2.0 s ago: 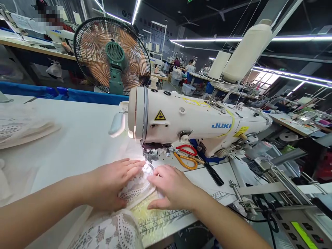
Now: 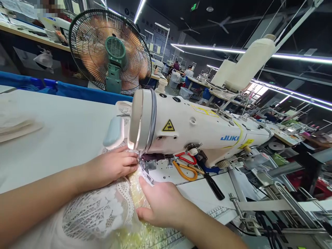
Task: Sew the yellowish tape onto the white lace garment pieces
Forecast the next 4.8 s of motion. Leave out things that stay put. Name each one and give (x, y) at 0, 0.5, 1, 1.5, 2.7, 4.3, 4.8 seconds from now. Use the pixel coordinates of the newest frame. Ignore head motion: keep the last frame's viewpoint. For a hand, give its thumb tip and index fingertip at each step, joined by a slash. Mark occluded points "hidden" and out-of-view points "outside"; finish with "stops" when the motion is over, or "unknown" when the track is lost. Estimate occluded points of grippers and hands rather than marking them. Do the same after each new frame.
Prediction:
white lace garment piece: (101, 201) (104, 193) (101, 206) (114, 201) (119, 187) (124, 186) (130, 174)
left hand: (129, 168)/(140, 171) (123, 159)/(131, 166) (129, 165)/(119, 169) (120, 180)/(123, 181) (125, 158)/(130, 161) (118, 163)/(117, 150) (121, 147)/(117, 145)
right hand: (137, 216)/(141, 177) (137, 204)/(140, 188) (106, 248)/(113, 205) (130, 222)/(133, 196) (136, 192)/(139, 179) (162, 210)/(149, 189) (164, 221)/(150, 208)

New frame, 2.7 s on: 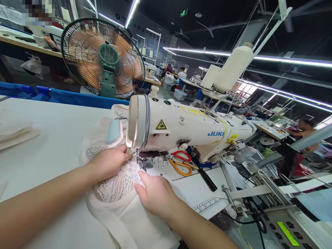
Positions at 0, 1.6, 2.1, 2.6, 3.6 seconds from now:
white lace garment piece: (119, 185) (124, 185) (129, 173) (125, 168) (120, 156)
left hand: (123, 159)/(128, 162) (117, 163)/(115, 153) (120, 148)/(116, 147) (133, 214)/(145, 204) (119, 176)/(135, 179)
right hand: (135, 188)/(138, 178) (160, 203)/(147, 186) (163, 213)/(150, 203) (159, 211)/(149, 206) (154, 205)/(140, 172)

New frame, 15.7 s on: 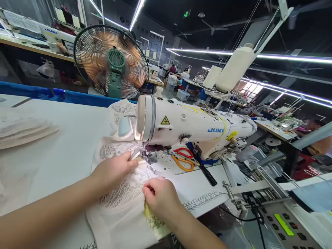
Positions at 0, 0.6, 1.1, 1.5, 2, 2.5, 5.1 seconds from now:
white lace garment piece: (118, 181) (120, 175) (120, 174) (119, 171) (120, 170) (122, 170) (134, 160)
left hand: (128, 164)/(129, 171) (120, 176)/(135, 167) (120, 178)/(136, 168) (123, 173)/(136, 167) (128, 166)/(134, 167) (131, 158)/(132, 161) (146, 186)/(147, 188)
right hand: (144, 191)/(142, 195) (144, 189)/(142, 188) (143, 191)/(142, 174) (145, 191)/(143, 171) (146, 187)/(145, 168) (154, 192)/(148, 185) (165, 192)/(160, 195)

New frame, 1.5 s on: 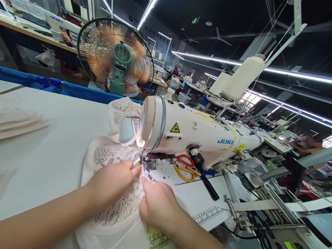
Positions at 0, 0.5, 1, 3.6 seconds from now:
white lace garment piece: (114, 176) (116, 175) (118, 177) (132, 166)
left hand: (118, 180)/(133, 173) (125, 172)/(131, 173) (129, 162)/(130, 166) (144, 198)/(145, 200)
right hand: (142, 204)/(141, 178) (143, 198)/(143, 174) (153, 205)/(145, 195) (165, 206)/(159, 210)

